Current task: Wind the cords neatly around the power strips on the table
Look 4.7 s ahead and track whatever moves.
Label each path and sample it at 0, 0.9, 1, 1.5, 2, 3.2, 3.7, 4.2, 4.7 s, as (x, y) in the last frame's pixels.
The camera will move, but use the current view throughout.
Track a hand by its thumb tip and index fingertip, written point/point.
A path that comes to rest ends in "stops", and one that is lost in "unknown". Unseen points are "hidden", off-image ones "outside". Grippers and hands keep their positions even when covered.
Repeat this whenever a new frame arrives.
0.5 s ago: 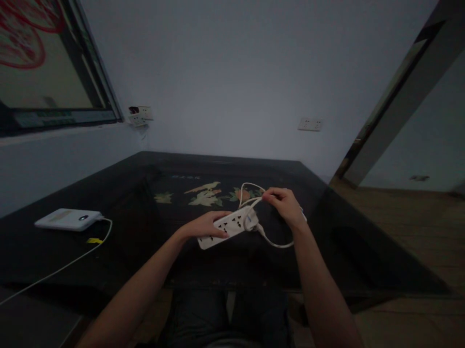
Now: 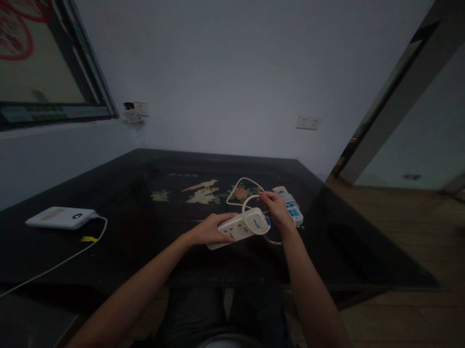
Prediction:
white power strip with cord: (237, 228) (234, 233) (232, 231) (222, 211) (216, 211) (212, 212) (214, 213) (215, 224) (211, 251)
left hand: (235, 241)/(242, 218) (235, 240)/(241, 226) (233, 235)/(240, 223) (226, 216)/(225, 201) (221, 203)/(221, 197) (219, 202)/(221, 200) (221, 204)/(221, 201) (223, 226)/(225, 212) (222, 240)/(222, 228)
right hand: (258, 193)/(257, 202) (267, 194)/(266, 202) (268, 194)/(267, 202) (268, 194)/(269, 202) (249, 208)/(257, 213) (250, 205)/(260, 211) (239, 226)/(240, 226) (239, 206)/(239, 209) (239, 164)/(241, 165)

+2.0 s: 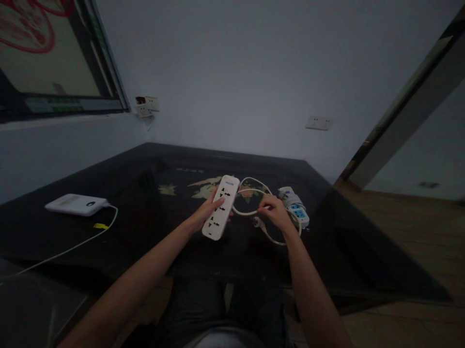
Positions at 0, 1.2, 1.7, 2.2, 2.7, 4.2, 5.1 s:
white power strip with cord: (222, 207) (218, 208) (219, 209) (220, 220) (216, 246) (229, 232) (234, 225)
left hand: (227, 200)/(226, 194) (225, 198)/(227, 197) (227, 201)/(227, 198) (229, 222)/(231, 209) (227, 236)/(227, 224) (223, 227)/(233, 227) (228, 237)/(230, 226)
right hand: (255, 206)/(263, 212) (256, 204)/(266, 210) (244, 223)/(245, 223) (244, 204)/(245, 207) (248, 161)/(249, 162) (240, 239)/(231, 229) (237, 246)/(230, 228)

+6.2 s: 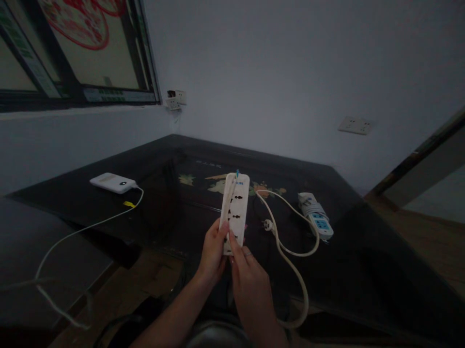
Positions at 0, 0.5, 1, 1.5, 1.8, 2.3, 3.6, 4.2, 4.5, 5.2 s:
white power strip with cord: (234, 214) (221, 196) (222, 198) (265, 236) (258, 243) (238, 226) (244, 217) (245, 219) (262, 263) (236, 225)
left hand: (230, 220)/(235, 220) (217, 203)/(223, 203) (218, 203)/(225, 203) (238, 246)/(246, 230) (248, 251)/(249, 245) (242, 225)/(244, 218) (238, 221)/(241, 225) (236, 229)/(242, 222) (232, 277)/(248, 243) (234, 238)/(237, 215)
right hand: (237, 259)/(226, 235) (261, 287)/(258, 291) (309, 254)/(315, 254) (280, 209)/(291, 212) (258, 199)/(270, 195) (240, 211)/(245, 215) (258, 239)/(252, 245) (254, 254)/(254, 261) unknown

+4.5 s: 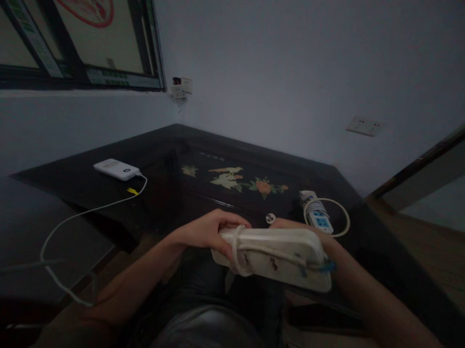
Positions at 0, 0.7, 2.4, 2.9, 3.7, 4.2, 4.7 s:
white power strip with cord: (266, 255) (239, 217) (246, 246) (239, 222) (222, 203) (231, 215) (257, 237)
left hand: (237, 266)/(252, 235) (237, 230)/(241, 208) (213, 261)/(234, 226) (224, 238)/(229, 212) (213, 219)/(213, 195) (211, 232)/(226, 210) (214, 257)/(241, 229)

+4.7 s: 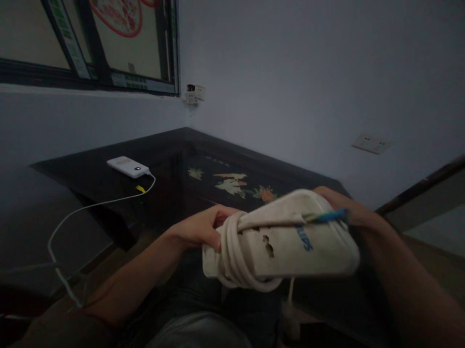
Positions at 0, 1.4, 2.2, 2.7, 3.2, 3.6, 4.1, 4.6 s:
white power strip with cord: (265, 245) (230, 204) (249, 279) (237, 212) (240, 211) (236, 210) (238, 222) (251, 263)
left hand: (225, 261)/(250, 236) (224, 216)/(223, 191) (215, 279)/(247, 239) (231, 227)/(232, 199) (234, 220)/(232, 202) (230, 219)/(229, 205) (224, 231)/(235, 219) (225, 275)/(248, 251)

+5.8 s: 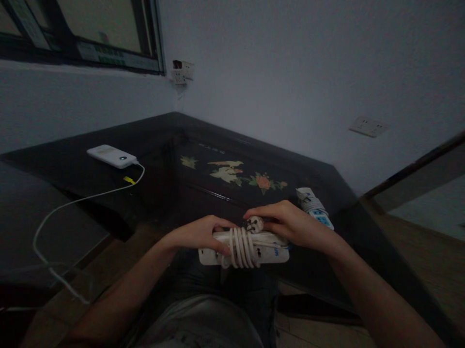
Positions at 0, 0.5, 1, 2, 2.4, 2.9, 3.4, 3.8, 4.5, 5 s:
white power strip with cord: (243, 248) (245, 259) (249, 247) (250, 247) (250, 249) (251, 244) (249, 235) (255, 248) stops
left hand: (231, 256)/(244, 237) (228, 260)/(241, 250) (233, 245)/(245, 233) (235, 237)/(250, 241) (238, 234)/(253, 247) (241, 241)/(248, 239) (240, 238)/(247, 231) (248, 257)/(253, 233) (237, 248)/(254, 232) (244, 250)/(255, 229)
right hand: (259, 224)/(242, 220) (258, 231)/(242, 219) (257, 212)/(251, 198) (252, 208)/(245, 203) (250, 209)/(243, 203) (246, 212)/(241, 209) (244, 234)/(240, 222) (251, 233)/(244, 218) (248, 230)/(239, 216) (253, 228)/(247, 213)

